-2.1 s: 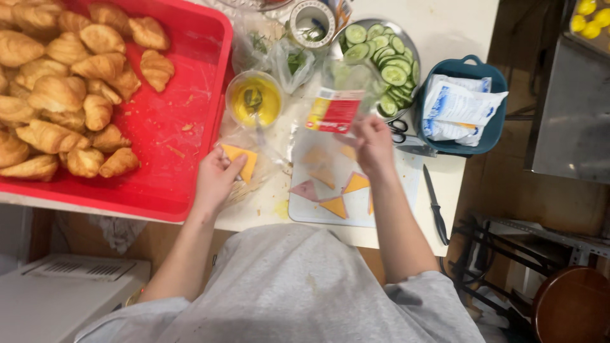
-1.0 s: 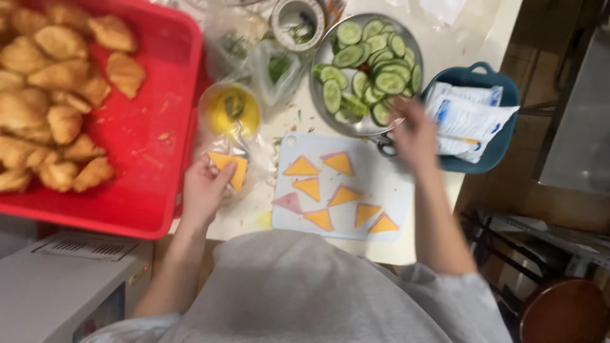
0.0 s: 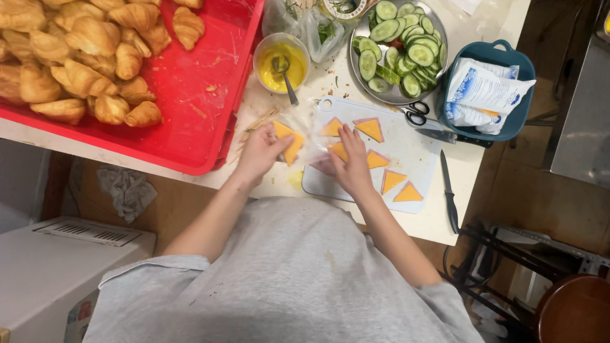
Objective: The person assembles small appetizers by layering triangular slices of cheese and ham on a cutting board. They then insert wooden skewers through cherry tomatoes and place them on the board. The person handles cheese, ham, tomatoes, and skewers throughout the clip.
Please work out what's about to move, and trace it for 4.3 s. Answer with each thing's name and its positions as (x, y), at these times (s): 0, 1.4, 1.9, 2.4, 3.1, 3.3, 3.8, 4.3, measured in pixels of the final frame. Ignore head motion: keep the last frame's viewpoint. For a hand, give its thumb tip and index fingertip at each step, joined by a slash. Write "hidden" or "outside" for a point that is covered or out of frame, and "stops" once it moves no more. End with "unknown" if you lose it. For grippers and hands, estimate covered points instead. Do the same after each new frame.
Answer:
triangular cheese slice: (289, 141) (335, 172) (326, 166) (324, 167) (325, 169) (325, 167) (323, 167) (319, 163)
clear cheese wrapper: (305, 136) (364, 179) (391, 202) (391, 199) (387, 195) (384, 197) (387, 196) (414, 186)
left hand: (291, 138)/(289, 136) (323, 163)/(331, 161) (329, 169)/(329, 163) (324, 164)/(319, 159) (323, 178)/(325, 164) (315, 199)/(329, 175) (324, 200)/(333, 172) (316, 176)/(312, 152)
right hand: (329, 152)/(341, 128) (360, 192)/(354, 189) (399, 209)/(394, 207) (391, 205)/(387, 205) (391, 204)/(388, 203) (391, 204)/(389, 204) (391, 203)/(388, 203) (412, 190)/(408, 190)

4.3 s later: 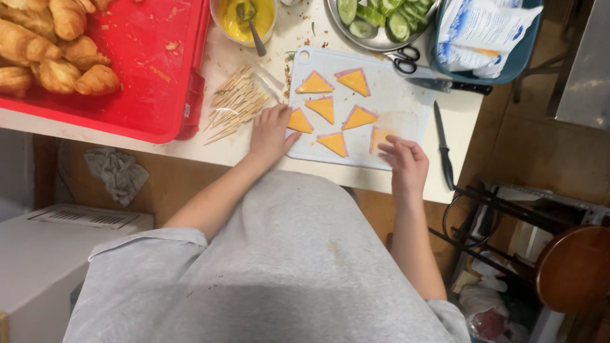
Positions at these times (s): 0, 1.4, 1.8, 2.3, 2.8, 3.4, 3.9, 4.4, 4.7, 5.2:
triangular cheese slice: (298, 121) (292, 134) (304, 105) (306, 106) (305, 106) (304, 106) (309, 104) (308, 101) (306, 102) (304, 97)
clear cheese wrapper: (397, 133) (303, 40) (280, 24) stops
triangular ham slice: hidden (289, 131) (299, 92) (303, 94) (303, 95) (298, 88) stops
left hand: (296, 136)/(290, 109) (289, 137)/(288, 131) (286, 104)/(299, 100) (289, 99)/(304, 102) (290, 97)/(304, 103) (289, 94)/(303, 101) (289, 92)/(303, 95) (289, 93)/(305, 95) (294, 97)/(301, 96) (293, 96)/(301, 93)
right hand: (399, 142)/(395, 142) (313, 50)/(312, 29) (318, 101)/(317, 89) (317, 101)/(323, 96) (317, 101)/(322, 95) (316, 110)/(321, 105) (328, 99)/(331, 92) (325, 97)/(332, 88) (322, 99)/(327, 89) (320, 101)/(327, 83)

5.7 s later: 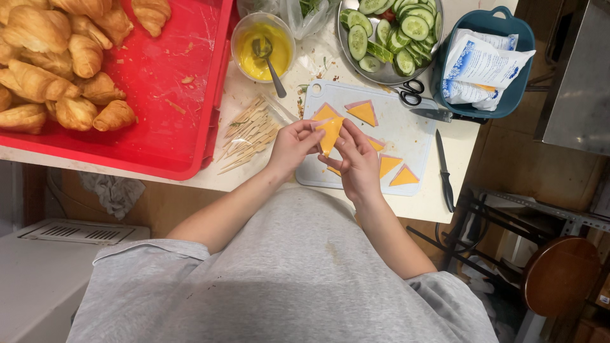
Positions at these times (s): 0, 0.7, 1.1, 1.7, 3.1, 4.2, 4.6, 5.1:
triangular cheese slice: (329, 133) (331, 150) (314, 152) (315, 146) stops
triangular ham slice: (325, 129) (331, 145) (314, 151) (338, 115) stops
wooden skewer: hidden hidden hidden hidden hidden (360, 102) (368, 64) outside
left hand: (320, 132)/(323, 127) (325, 155)/(330, 143) (309, 164)/(312, 142) (254, 152)/(250, 142) (226, 162)/(224, 163) (345, 120)/(349, 105) (344, 81)/(347, 67) outside
right hand: (342, 139)/(344, 119) (344, 148)/(338, 143) (323, 153)/(325, 146) (312, 148)/(316, 141) (326, 162)/(325, 157) (387, 79)/(370, 88) (377, 55)/(359, 63) outside

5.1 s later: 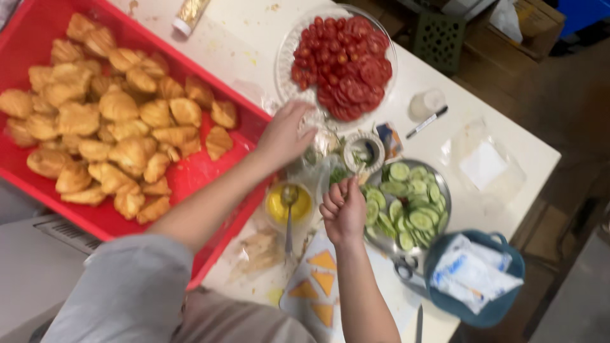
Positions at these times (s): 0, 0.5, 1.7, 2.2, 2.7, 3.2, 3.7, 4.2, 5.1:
handful of cherry tomatoes: hidden hidden (413, 256) (420, 273) (425, 288) (418, 289) stops
cherry tomato: hidden hidden hidden hidden hidden hidden hidden (430, 314) (442, 337)
wooden skewer: (356, 175) (357, 130) (444, 324) (438, 329) (429, 310) (449, 334) (450, 329) (466, 341) outside
wooden skewer: hidden hidden hidden hidden (419, 308) (431, 319) (431, 319) hidden hidden
left hand: (314, 131)/(313, 109) (332, 77)/(348, 46) (418, 262)/(417, 260) (408, 281)/(422, 272) (406, 290)/(419, 274) (407, 282)/(411, 278) (406, 274)/(409, 266) (425, 315)/(427, 308) (441, 342)/(443, 331)
right hand: (358, 177)/(345, 193) (365, 135)/(353, 154) (439, 320)/(424, 324) (431, 322)/(418, 329) (428, 317)/(430, 305) (449, 322)/(447, 311) (458, 320)/(452, 315) (472, 334)/(465, 329) outside

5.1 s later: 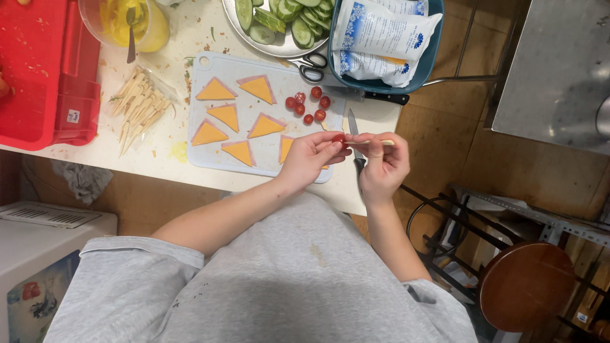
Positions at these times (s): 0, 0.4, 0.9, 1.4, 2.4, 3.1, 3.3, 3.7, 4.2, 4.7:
cherry tomato: (339, 140) (342, 143) (342, 138) (346, 138) (336, 102) stops
cherry tomato: (300, 97) (300, 97) (300, 97) (300, 97) hidden (329, 138) (333, 141) (332, 141) (326, 139) (331, 136)
wooden skewer: (370, 142) (361, 146) (354, 145) (358, 145) (329, 101) stops
wooden skewer: hidden hidden hidden hidden (337, 137) (359, 147) (364, 152) (354, 155) (345, 153) (338, 141)
left hand: (337, 144)/(344, 135) (338, 145)/(345, 134) (340, 144)/(344, 130) (341, 148)/(347, 129) (301, 106)/(300, 97) (322, 141)/(333, 133) (327, 143)/(339, 135) (328, 144)/(337, 136) (322, 142)/(330, 131) (325, 142)/(335, 129)
right hand: (376, 140)/(375, 138) (355, 141)/(355, 139) (351, 145)/(353, 139) (356, 147)/(357, 141) (337, 143)/(340, 135) (371, 148)/(369, 141) (374, 152)/(372, 144) (358, 154)/(357, 147) (346, 147)/(343, 146) (332, 139)/(334, 136)

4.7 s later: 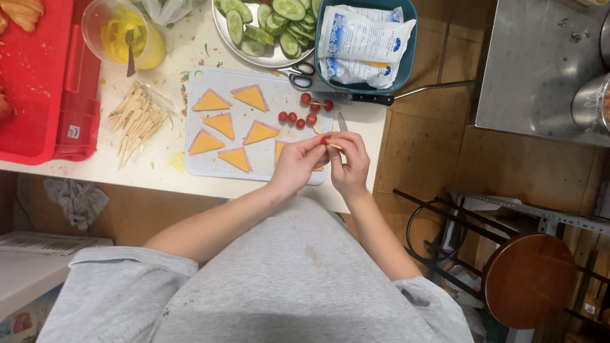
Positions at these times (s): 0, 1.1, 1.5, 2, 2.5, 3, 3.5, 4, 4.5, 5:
cherry tomato: (326, 140) (297, 103) (288, 101) stops
cherry tomato: (293, 117) (293, 117) (303, 127) (315, 140) (312, 143) (312, 141) (315, 137) (318, 137) (327, 146) (330, 144)
wooden skewer: (334, 145) (299, 105) (287, 98) stops
wooden skewer: (323, 129) (323, 129) (328, 137) (344, 146) (316, 169) (310, 169) (322, 164) (327, 160) (324, 145) (323, 139)
left hand: (321, 147)/(330, 136) (290, 116)/(298, 99) (296, 133)/(303, 124) (310, 143)/(319, 136) (310, 146)/(318, 135) (311, 147)/(317, 134) (313, 144)/(316, 132) (315, 144)/(320, 130) (321, 152)/(328, 142) (288, 140)/(292, 127)
right hand: (328, 143)/(329, 140) (329, 155)/(335, 151) (333, 154)/(335, 151) (349, 149)/(349, 146) (336, 155)/(335, 147) (327, 153)/(326, 145) (333, 159)/(338, 143) (336, 168)/(328, 177) (334, 161)/(324, 167) (340, 151)/(347, 149)

